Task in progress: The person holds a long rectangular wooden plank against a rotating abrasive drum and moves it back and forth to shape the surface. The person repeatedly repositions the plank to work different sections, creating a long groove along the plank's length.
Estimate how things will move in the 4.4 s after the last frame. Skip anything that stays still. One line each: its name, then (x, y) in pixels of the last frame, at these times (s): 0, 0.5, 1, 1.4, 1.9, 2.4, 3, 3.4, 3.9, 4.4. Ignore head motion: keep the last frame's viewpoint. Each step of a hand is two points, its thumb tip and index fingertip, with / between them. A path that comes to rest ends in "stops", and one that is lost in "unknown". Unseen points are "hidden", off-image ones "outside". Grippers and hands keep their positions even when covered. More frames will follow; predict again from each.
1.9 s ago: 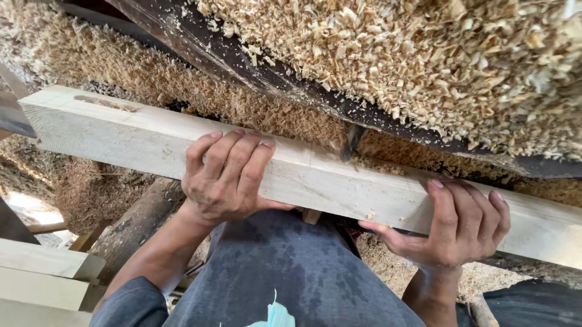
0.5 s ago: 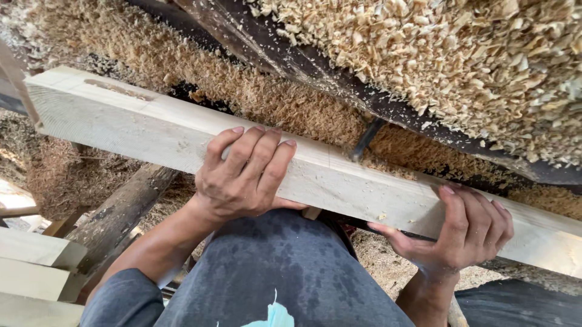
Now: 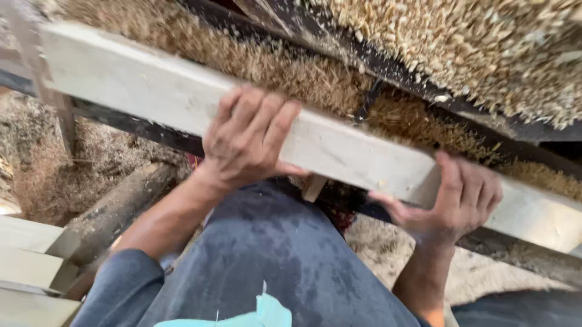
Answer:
long pale wooden plank with slots: (336, 153) (343, 166) (344, 155) (348, 160) (344, 173) (349, 166) (351, 162) (350, 168) (352, 175) (355, 169)
left hand: (320, 178)/(293, 111) (327, 186)/(300, 121) (320, 175)/(297, 117) (323, 169)/(301, 109) (326, 195)/(300, 131) (327, 182)/(308, 125) (329, 176)/(307, 122) (331, 186)/(306, 120) (329, 191)/(307, 134) (332, 186)/(313, 129)
right hand: (375, 194)/(438, 163) (377, 197)/(435, 173) (380, 192)/(439, 168) (383, 193)/(445, 167) (378, 208)/(439, 182) (385, 201)/(445, 176) (385, 197)/(446, 174) (385, 205)/(450, 180) (387, 209)/(445, 188) (388, 204)/(449, 184)

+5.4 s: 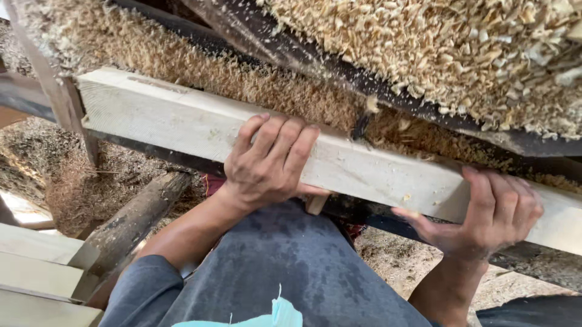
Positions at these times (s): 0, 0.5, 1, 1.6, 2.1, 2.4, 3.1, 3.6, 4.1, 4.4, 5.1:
long pale wooden plank with slots: (356, 169) (353, 184) (351, 180) (356, 175) (366, 175) (361, 147) (357, 156) (347, 167) (326, 181) (317, 183) (310, 174)
left hand: (331, 188)/(306, 127) (327, 210)/(301, 147) (330, 201)/(300, 143) (333, 191)/(308, 132) (331, 206)/(296, 137) (334, 206)/(296, 140) (333, 197)/(304, 124) (315, 198)/(283, 136) (312, 193)/(280, 126) (308, 203)/(271, 135) (289, 194)/(256, 135)
right hand: (397, 206)/(466, 181) (398, 218)/(460, 189) (395, 213)/(458, 182) (407, 216)/(472, 190) (418, 201)/(492, 161) (415, 177)/(475, 143) (399, 196)/(462, 164) (378, 193)/(436, 160) (362, 207)/(434, 171) (360, 208)/(426, 173) (352, 214)/(416, 183)

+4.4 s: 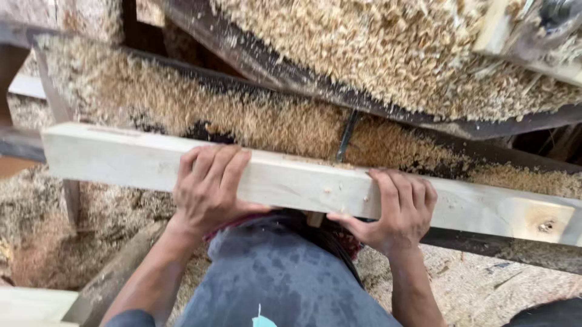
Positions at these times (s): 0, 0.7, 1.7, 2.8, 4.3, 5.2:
long pale wooden plank with slots: (291, 182) (285, 179) (318, 181) (329, 183) (318, 169) (254, 218)
left hand: (284, 196)/(249, 141) (269, 198)/(237, 149) (299, 201)/(271, 146) (316, 196)/(290, 146) (315, 190)/(291, 138) outside
right hand: (331, 205)/(379, 166) (326, 213)/(374, 177) (350, 212)/(397, 176) (369, 218)/(415, 186) (374, 200)/(419, 166) (304, 234)/(329, 192)

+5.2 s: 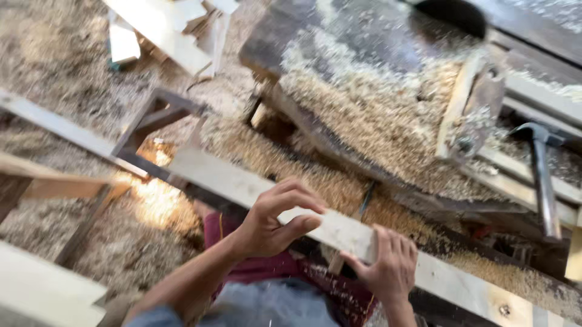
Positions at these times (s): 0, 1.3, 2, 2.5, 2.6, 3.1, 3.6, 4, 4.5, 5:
long pale wooden plank with slots: (314, 220) (350, 220) (351, 207) (354, 202) (353, 217) (355, 208) (358, 208) (359, 218) (357, 235) (356, 233)
right hand: (344, 251)/(378, 224) (368, 253)/(412, 239) (367, 245)/(411, 234) (369, 243)/(413, 232) (371, 250)/(410, 236) (373, 247)/(413, 238) (373, 244)/(415, 234) (421, 293)/(455, 272) (401, 294)/(448, 296) (414, 297)/(446, 297)

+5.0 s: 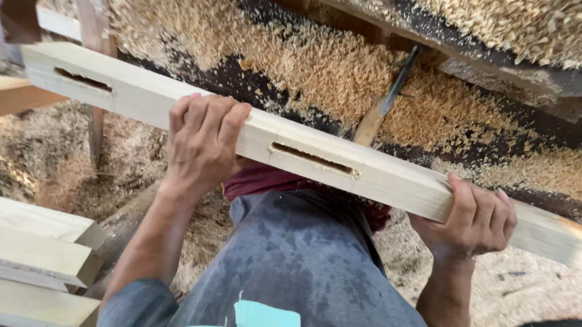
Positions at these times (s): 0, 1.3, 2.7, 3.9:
left hand: (247, 127)/(244, 104) (279, 163)/(254, 89) (292, 185)/(267, 112) (274, 150)/(244, 115)
right hand: (412, 195)/(455, 183) (401, 193)/(442, 161) (410, 223)/(452, 171) (411, 198)/(455, 191)

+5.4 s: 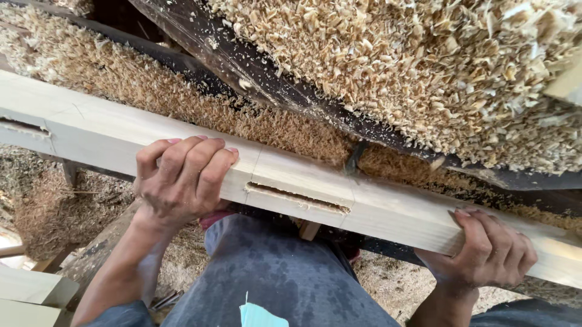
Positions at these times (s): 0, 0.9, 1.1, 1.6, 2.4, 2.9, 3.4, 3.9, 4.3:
long pale wooden plank with slots: (300, 189) (306, 206) (304, 205) (305, 195) (308, 211) (309, 200) (310, 202) (312, 208) (318, 199)
left hand: (246, 167)/(229, 150) (245, 196)/(224, 169) (242, 189)/(227, 167) (253, 191)/(227, 156) (253, 214)/(230, 179) (256, 199)/(235, 161) (256, 193)/(234, 170) (255, 210)/(238, 173) (257, 206)/(242, 163)
right hand: (417, 242)/(460, 224) (401, 246)/(445, 232) (402, 249)/(444, 229) (406, 236)/(448, 221) (402, 256)/(445, 237) (411, 244)/(449, 225) (409, 247)/(454, 233) (416, 258)/(457, 234) (415, 251)/(460, 227)

